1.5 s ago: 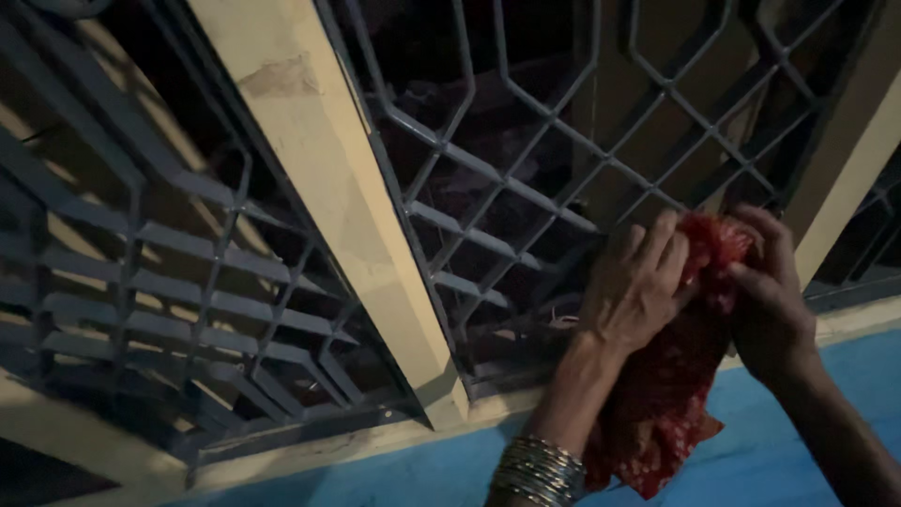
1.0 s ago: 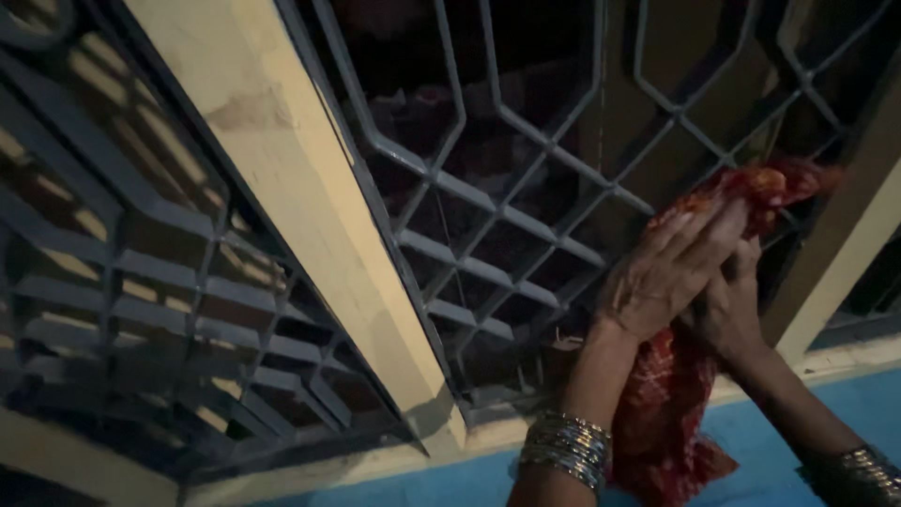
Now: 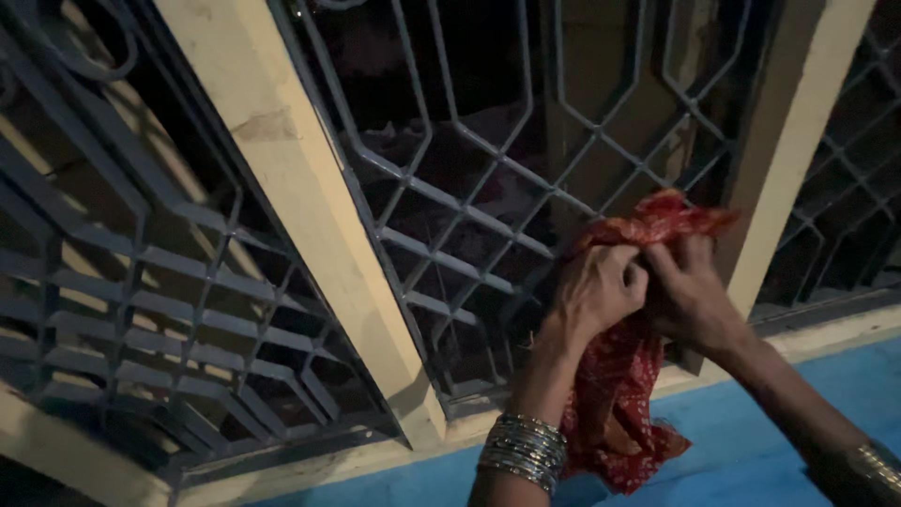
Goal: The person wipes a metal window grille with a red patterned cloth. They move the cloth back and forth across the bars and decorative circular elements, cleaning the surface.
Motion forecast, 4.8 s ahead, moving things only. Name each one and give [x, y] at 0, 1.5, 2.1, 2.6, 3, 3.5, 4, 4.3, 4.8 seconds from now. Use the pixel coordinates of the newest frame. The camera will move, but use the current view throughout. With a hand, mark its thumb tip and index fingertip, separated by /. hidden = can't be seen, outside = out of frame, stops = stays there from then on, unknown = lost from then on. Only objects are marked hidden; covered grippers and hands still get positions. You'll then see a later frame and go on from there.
red patterned cloth: [628, 338] [606, 387] [563, 406] [591, 400] [588, 390] [568, 391] [584, 398] [638, 404] [612, 404]
left hand: [637, 268]/[629, 269] [601, 405]/[609, 381] [610, 389]/[610, 354] [564, 395]/[566, 372] [567, 383]/[564, 356] [498, 398]/[489, 368] [570, 358]/[560, 331] [642, 358]/[630, 332] [591, 380]/[593, 353]
right hand: [648, 307]/[643, 245] [640, 410]/[644, 368] [622, 389]/[614, 353] [608, 371]/[602, 353] [595, 359]/[598, 333] [495, 379]/[489, 350] [577, 359]/[574, 343] [652, 359]/[644, 340] [607, 366]/[609, 348]

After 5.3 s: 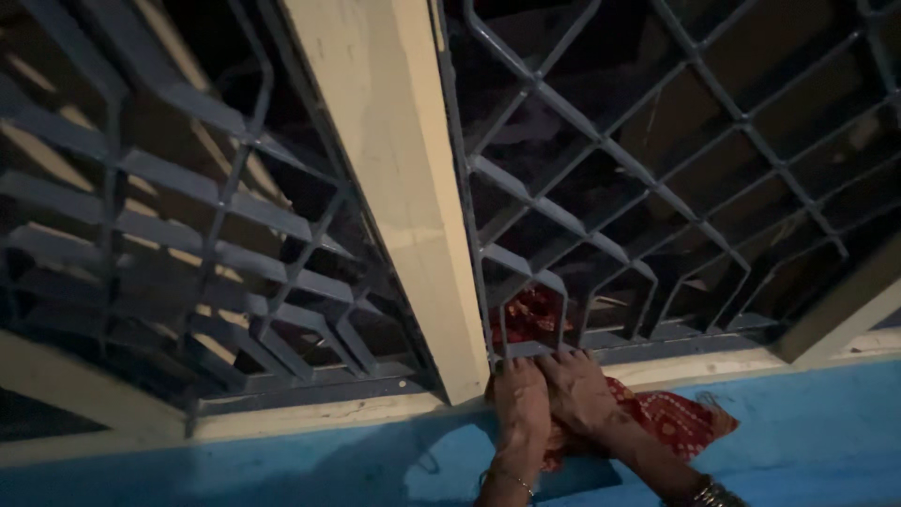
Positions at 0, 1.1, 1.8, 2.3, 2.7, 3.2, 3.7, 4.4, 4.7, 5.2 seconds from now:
red patterned cloth: [626, 408] [679, 407] [676, 368] [662, 392] [659, 370] [654, 366] [697, 354] [672, 376] stops
left hand: [532, 385]/[521, 369] [663, 353]/[661, 327] [638, 355]/[637, 318] [652, 323]/[625, 292] [658, 308]/[632, 263] [658, 296]/[626, 284] [654, 297]/[637, 304] [640, 305]/[619, 303] [639, 306]/[616, 294] [642, 304]/[620, 301]
right hand: [538, 379]/[534, 353] [683, 346]/[683, 316] [698, 355]/[700, 325] [651, 352]/[650, 323] [647, 335]/[649, 305] [675, 351]/[663, 319] [814, 285]/[820, 267] [696, 350]/[710, 294] [707, 316]/[712, 287] [718, 334]/[718, 296]

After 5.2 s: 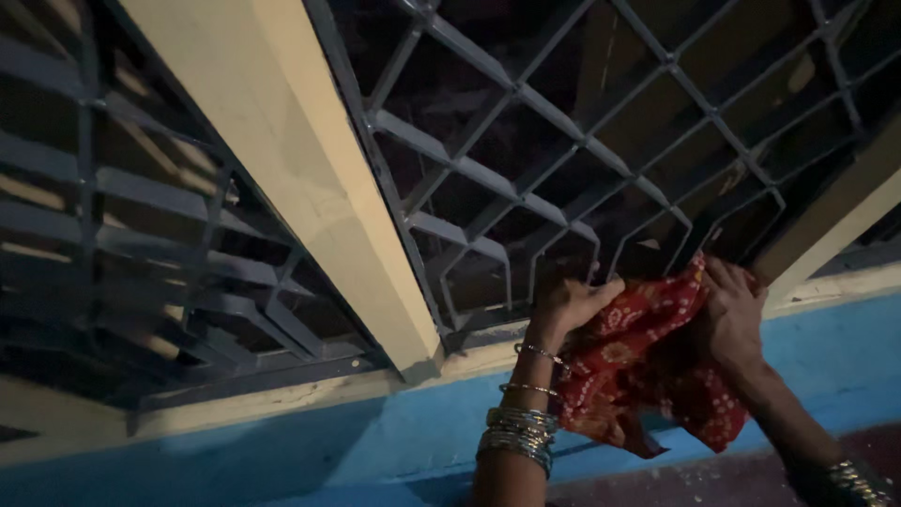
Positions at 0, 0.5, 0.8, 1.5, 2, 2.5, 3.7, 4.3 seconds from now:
red patterned cloth: [650, 352] [635, 360] [631, 359] [632, 376] [636, 376] [635, 369] [625, 394] [607, 383]
left hand: [624, 282]/[601, 279] [615, 288]/[586, 292] [607, 290]/[578, 301] [627, 267]/[586, 246] [623, 287]/[600, 276] [538, 306]/[540, 292] [549, 308]/[543, 297] [550, 338]/[536, 303]
right hand: [702, 307]/[701, 269] [682, 335]/[679, 302] [681, 325]/[681, 283] [600, 307]/[612, 272] [649, 367]/[646, 305] [544, 336]/[564, 292] [553, 382]/[547, 332] [517, 354]/[518, 314]

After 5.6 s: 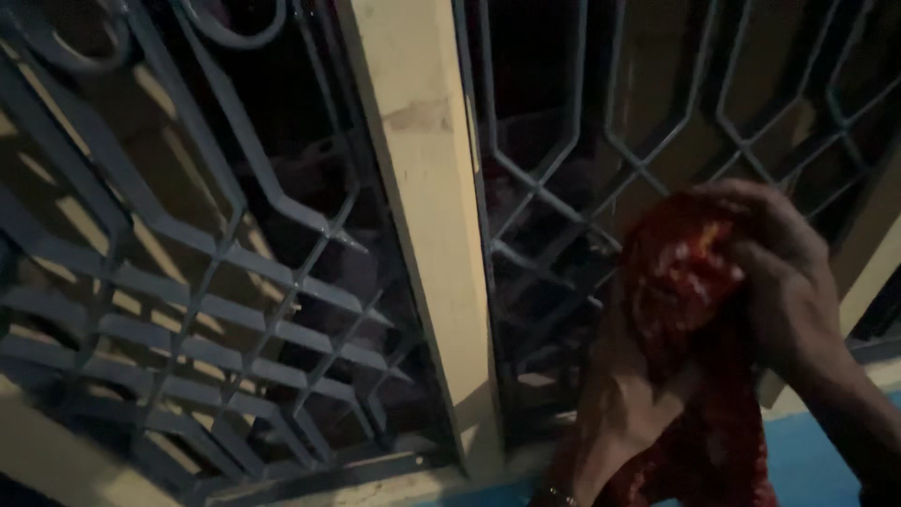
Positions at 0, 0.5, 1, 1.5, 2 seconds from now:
red patterned cloth: [697, 338] [711, 346] outside [749, 271] [890, 290]
left hand: [694, 370]/[631, 268] [782, 236]/[741, 234] [753, 94]/[738, 78] [678, 187]/[704, 119] [869, 260]/outside
right hand: [741, 261]/[711, 209] [722, 314]/[722, 240] outside [749, 280]/[762, 235] outside

